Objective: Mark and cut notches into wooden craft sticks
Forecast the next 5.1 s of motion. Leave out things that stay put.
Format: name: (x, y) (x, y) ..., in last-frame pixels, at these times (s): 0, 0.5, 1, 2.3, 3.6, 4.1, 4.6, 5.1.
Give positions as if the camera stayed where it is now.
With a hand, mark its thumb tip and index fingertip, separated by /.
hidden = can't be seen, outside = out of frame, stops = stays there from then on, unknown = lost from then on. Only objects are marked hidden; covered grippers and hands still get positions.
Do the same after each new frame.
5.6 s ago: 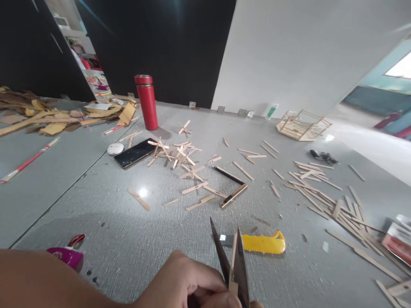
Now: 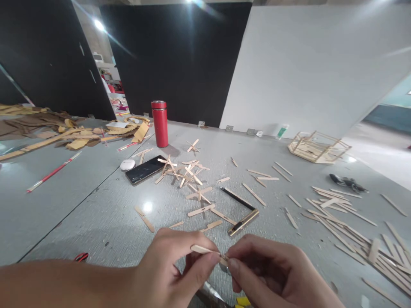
wooden craft stick: (211, 253) (212, 248) (213, 240) (219, 246) (190, 238) stops
wooden craft stick: hidden hidden hidden hidden hidden hidden (218, 276) (222, 286)
yellow utility knife: (244, 300) (244, 300) (244, 300) (244, 300) (244, 300) (244, 300) (244, 300) (286, 271)
left hand: (216, 252)/(215, 278) (216, 239)/(215, 269) (218, 235)/(217, 243) (233, 249)/(224, 259) (190, 225)/(192, 236) (183, 236)/(190, 245) outside outside/(216, 294)

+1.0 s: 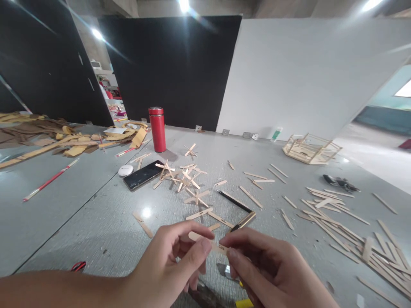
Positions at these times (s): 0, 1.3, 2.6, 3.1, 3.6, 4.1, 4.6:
wooden craft stick: (210, 243) (217, 249) (188, 242) stops
wooden craft stick: hidden hidden hidden hidden (216, 280) (220, 289) (206, 268)
yellow utility knife: (272, 284) (272, 284) (272, 284) (272, 284) (272, 284) (280, 271) (287, 263)
left hand: (213, 237)/(213, 245) (228, 251)/(220, 261) (187, 229)/(190, 240) (180, 241)/(188, 249) outside outside/(214, 297) outside/(201, 302)
right hand: (219, 243)/(217, 250) (221, 234)/(225, 267) (333, 230)/(335, 235) (345, 231)/(329, 223) (223, 279)/(222, 290) (264, 267)/(254, 263) (242, 200)/(238, 200)

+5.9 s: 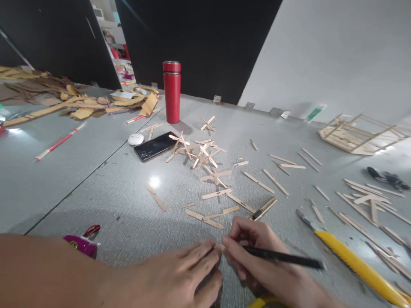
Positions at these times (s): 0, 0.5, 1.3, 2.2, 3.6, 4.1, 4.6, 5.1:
black pen: (276, 256) (272, 257) (269, 256) (304, 244) (270, 258) (269, 257) (268, 255) (274, 253)
left hand: (210, 297)/(218, 268) (206, 295)/(217, 266) (210, 301)/(214, 263) (212, 302)/(215, 262) (214, 302)/(217, 262) (214, 306)/(217, 263) (214, 306)/(216, 262) (205, 291)/(217, 263)
right hand: (222, 237)/(235, 251) (216, 241)/(239, 262) (221, 233)/(240, 259) (232, 223)/(249, 243) (222, 234)/(243, 255) (221, 235)/(244, 255) (221, 235)/(245, 256) (225, 230)/(245, 252)

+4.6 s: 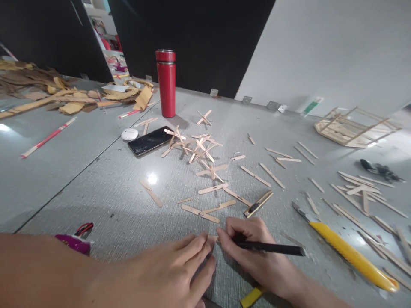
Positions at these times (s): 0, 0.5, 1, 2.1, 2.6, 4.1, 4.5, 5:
left hand: (211, 298)/(213, 256) (202, 284)/(214, 257) (201, 281)/(215, 255) (198, 278)/(215, 257) (198, 281)/(213, 258) (199, 277)/(215, 257) stops

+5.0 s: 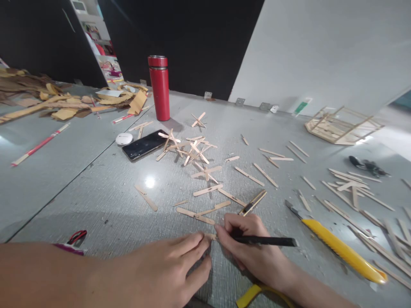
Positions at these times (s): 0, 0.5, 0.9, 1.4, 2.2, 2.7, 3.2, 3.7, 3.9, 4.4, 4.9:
black pen: (258, 240) (259, 239) (258, 240) (258, 236) (260, 234) (261, 234) (260, 236) (263, 231) (256, 232) stops
left hand: (195, 280)/(209, 257) (194, 281)/(209, 258) (195, 282)/(209, 258) (193, 280)/(208, 260) (191, 282)/(209, 260) (194, 282)/(210, 258) (193, 283)/(209, 259) (193, 285)/(204, 266) (195, 289)/(204, 267) (199, 295)/(205, 266) (193, 283)/(205, 265)
right hand: (213, 228)/(235, 245) (215, 226)/(234, 244) (214, 227)/(236, 245) (215, 225)/(235, 245) (217, 225)/(236, 247) (214, 228)/(233, 245) (216, 226)/(234, 247) (216, 219)/(234, 242) (213, 220)/(232, 241) (213, 222)/(234, 241) (217, 226)/(239, 242)

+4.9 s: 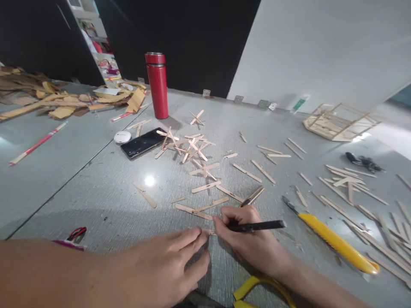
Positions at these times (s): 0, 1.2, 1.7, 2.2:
left hand: (191, 276)/(204, 259) (195, 283)/(202, 260) (196, 285)/(199, 261) (191, 274)/(206, 256)

